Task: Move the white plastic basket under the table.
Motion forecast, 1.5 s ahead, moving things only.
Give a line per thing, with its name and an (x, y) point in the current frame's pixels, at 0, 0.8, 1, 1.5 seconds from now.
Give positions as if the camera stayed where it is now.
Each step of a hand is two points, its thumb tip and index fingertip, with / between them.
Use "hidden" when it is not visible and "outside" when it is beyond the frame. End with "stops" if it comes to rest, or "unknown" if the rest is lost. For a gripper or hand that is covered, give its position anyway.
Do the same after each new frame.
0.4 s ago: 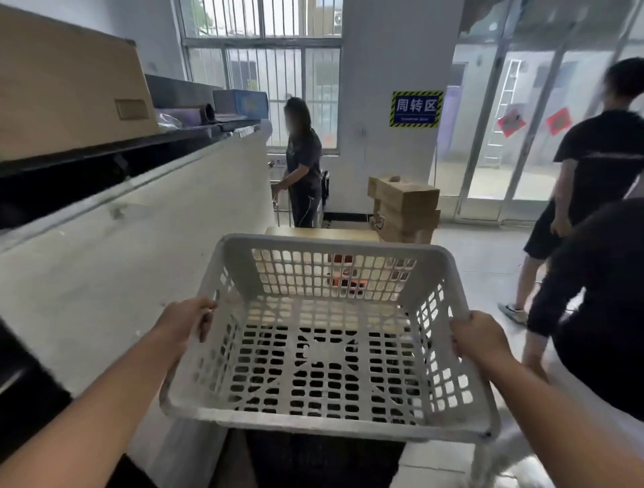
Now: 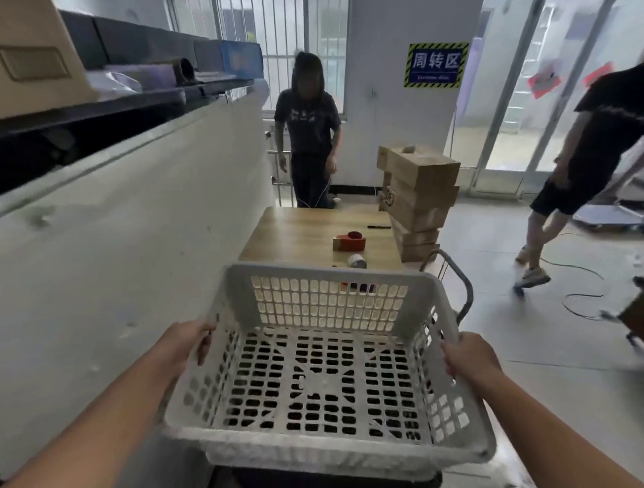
left hand: (211, 327)/(213, 334) (229, 321)/(232, 327) stops
right hand: (443, 342)/(446, 357) (432, 335)/(436, 345) (436, 338)/(441, 348) (440, 343)/(444, 354)

